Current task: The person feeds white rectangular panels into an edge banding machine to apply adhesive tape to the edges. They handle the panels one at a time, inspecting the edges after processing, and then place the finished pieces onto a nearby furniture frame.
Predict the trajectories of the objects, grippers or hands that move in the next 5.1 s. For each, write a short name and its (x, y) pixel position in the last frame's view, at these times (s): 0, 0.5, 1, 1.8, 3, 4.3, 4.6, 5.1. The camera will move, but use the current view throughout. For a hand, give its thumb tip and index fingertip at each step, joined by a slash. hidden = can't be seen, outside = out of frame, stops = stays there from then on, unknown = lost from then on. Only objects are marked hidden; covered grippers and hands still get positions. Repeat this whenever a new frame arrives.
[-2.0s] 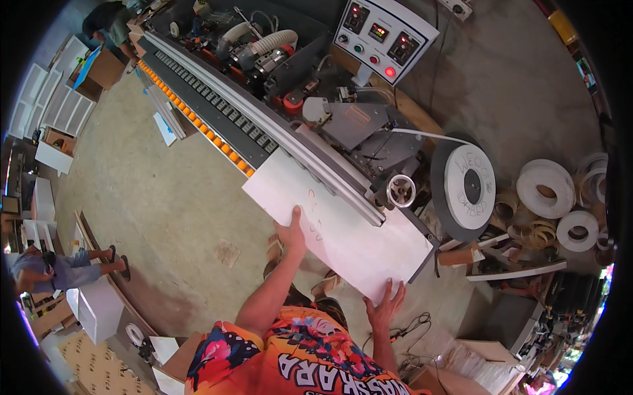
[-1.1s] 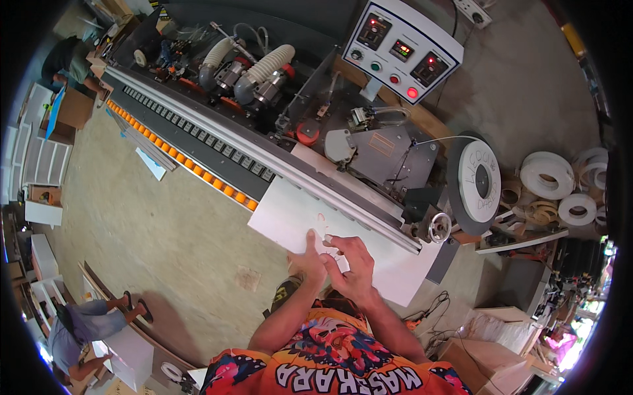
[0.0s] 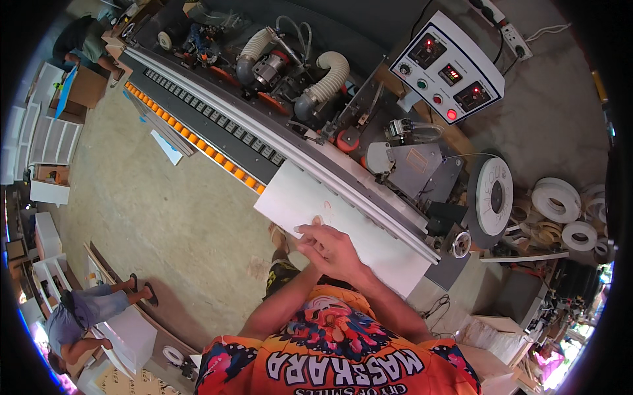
white rectangular panel with red markings: (342, 223) (330, 215) (320, 207) (301, 190) (283, 176) (264, 165) (258, 158) (247, 150)
left hand: (318, 221)/(305, 214) (305, 211)/(286, 204) (295, 204)/(275, 205) (275, 190)/(258, 193) (247, 165)/(235, 174) (217, 145)/(219, 149) (211, 141)/(213, 146) (203, 135)/(205, 139)
right hand: (303, 248)/(301, 230) (284, 196)/(283, 181) (278, 100)/(280, 94) (263, 99)/(272, 85) (295, 235)/(309, 230) (310, 248)/(338, 228) (303, 243)/(328, 221) (290, 238)/(313, 213)

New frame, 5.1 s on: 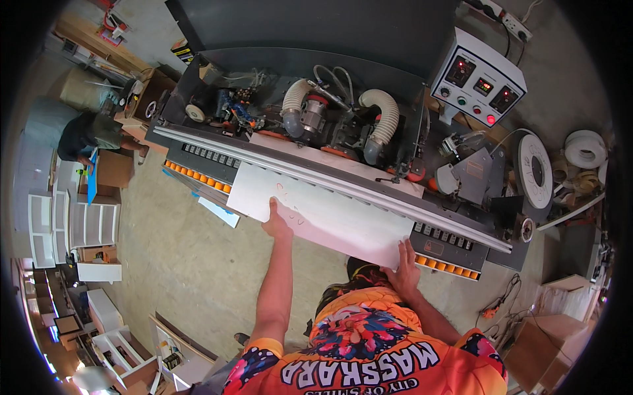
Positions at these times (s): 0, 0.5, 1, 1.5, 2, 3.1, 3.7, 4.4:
white rectangular panel with red markings: (322, 203) (309, 199) (299, 195) (286, 192) (279, 188) (255, 182) (241, 176) (229, 170)
left hand: (272, 199)/(273, 202) (263, 196)/(261, 199) (253, 193)/(253, 197) (244, 190)/(243, 192) (237, 189)/(236, 190) (280, 207)/(266, 205) (265, 199)/(255, 198) (250, 193)/(241, 192)
right hand: (384, 271)/(401, 244) (373, 267)/(388, 241) (362, 262)/(377, 238) (349, 258)/(363, 235) (336, 256)/(350, 233) (310, 244)/(323, 232) (250, 118)/(249, 115) (256, 106)/(255, 97)

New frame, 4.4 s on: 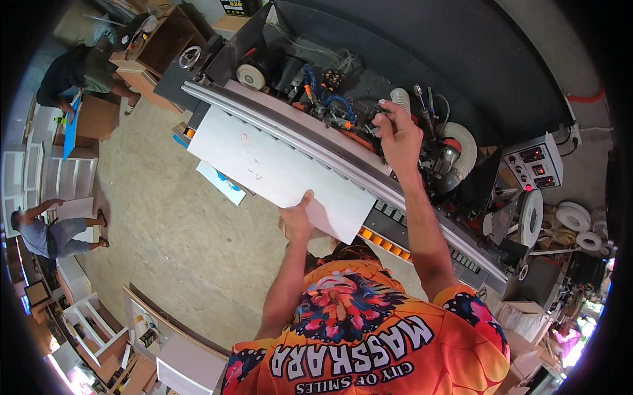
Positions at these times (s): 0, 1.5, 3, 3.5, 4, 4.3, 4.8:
white rectangular panel with red markings: (282, 160) (253, 149) (225, 134) (218, 125) (208, 118) (202, 119) (197, 115)
left hand: (309, 194)/(293, 188) (268, 169)/(255, 166) (235, 149)/(232, 152) (223, 142)/(221, 147) (215, 137)/(213, 142) (208, 137)/(208, 141) (200, 131)/(201, 139)
right hand: (383, 117)/(382, 105) (304, 70)/(306, 55) (301, 73)/(308, 74) (302, 71)/(309, 73) (306, 73)/(312, 76) stops

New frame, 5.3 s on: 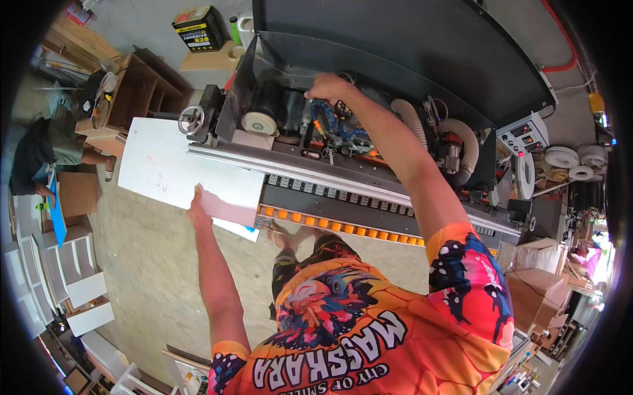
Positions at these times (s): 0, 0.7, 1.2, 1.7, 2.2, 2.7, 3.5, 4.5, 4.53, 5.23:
white rectangular panel with red markings: (191, 170) (180, 165) (165, 169) (154, 258) (206, 317) (245, 328) (228, 343) (239, 393) (241, 393) outside
left hand: (197, 185)/(202, 190) (148, 180)/(160, 173) (130, 193)/(141, 185) (137, 305)/(143, 292) (222, 356)/(216, 344) (251, 355)/(248, 347) (248, 377)/(241, 366) outside/(235, 384) outside/(235, 384) (341, 368)/(333, 349)
right hand: (310, 96)/(322, 93) (242, 219)/(250, 198) (218, 219)/(226, 191) (308, 165)/(310, 163) (330, 148)/(329, 145) (350, 140)/(346, 138) (270, 269)/(274, 254) (347, 313)/(311, 315) (356, 316)/(319, 318) outside

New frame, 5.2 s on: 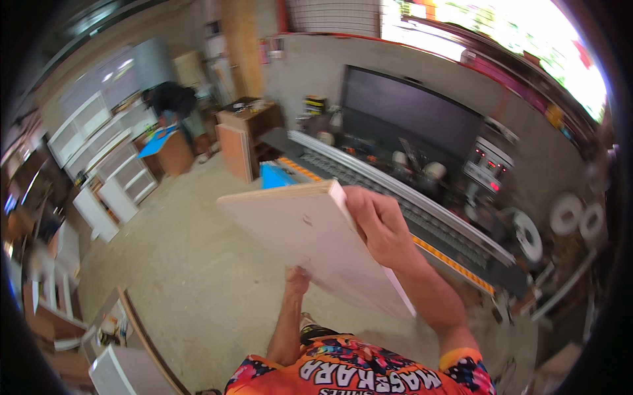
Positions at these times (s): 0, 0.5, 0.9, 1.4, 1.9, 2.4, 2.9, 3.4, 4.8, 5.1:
white rectangular panel with red markings: (315, 242) (442, 303) (461, 292) (487, 290) (517, 317) (499, 350) (505, 349) (497, 340) (488, 320) (487, 320)
left hand: (293, 267)/(299, 251) (379, 304)/(379, 283) (406, 293)/(406, 277) (465, 275)/(463, 269) (519, 294)/(513, 293) (515, 322)/(512, 322) (521, 318)/(518, 321) (489, 320)/(484, 322) (481, 298)/(475, 298) (481, 294)/(472, 297)
right hand: (349, 202)/(337, 199) (528, 283)/(521, 280) (552, 280)/(540, 285) (507, 330)/(499, 321) (525, 346)/(520, 341) (508, 367)/(503, 366) (521, 357)/(514, 358) (515, 347)/(511, 348) (504, 324)/(511, 322) (505, 322)/(511, 318)

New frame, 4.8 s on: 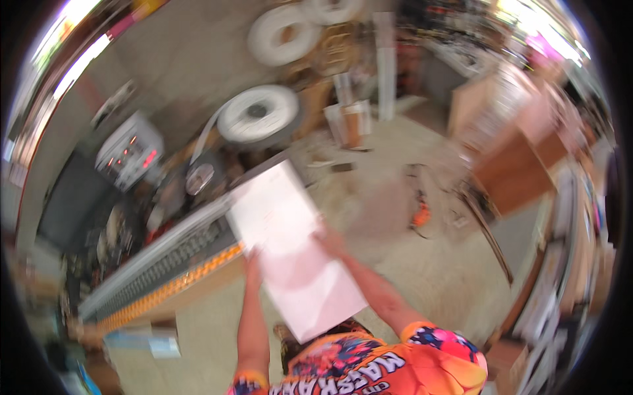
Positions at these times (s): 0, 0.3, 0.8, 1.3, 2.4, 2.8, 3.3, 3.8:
white rectangular panel with red markings: (292, 251) (288, 256) (279, 257) (274, 259) (254, 275) (246, 279) (241, 284) (230, 287)
left hand: (256, 249)/(258, 248) (251, 249)/(254, 253) (245, 255)/(251, 261) (240, 260)/(247, 267) (222, 269)/(228, 279) (215, 272)/(221, 283) (210, 278)/(215, 288) (200, 282)/(206, 293)
right hand: (312, 235)/(322, 216) (307, 237)/(314, 217) (302, 243)/(309, 224) (298, 247)/(307, 229) (275, 260)/(283, 240) (266, 263)/(275, 244) (259, 269)/(268, 251) (250, 275)/(260, 258)

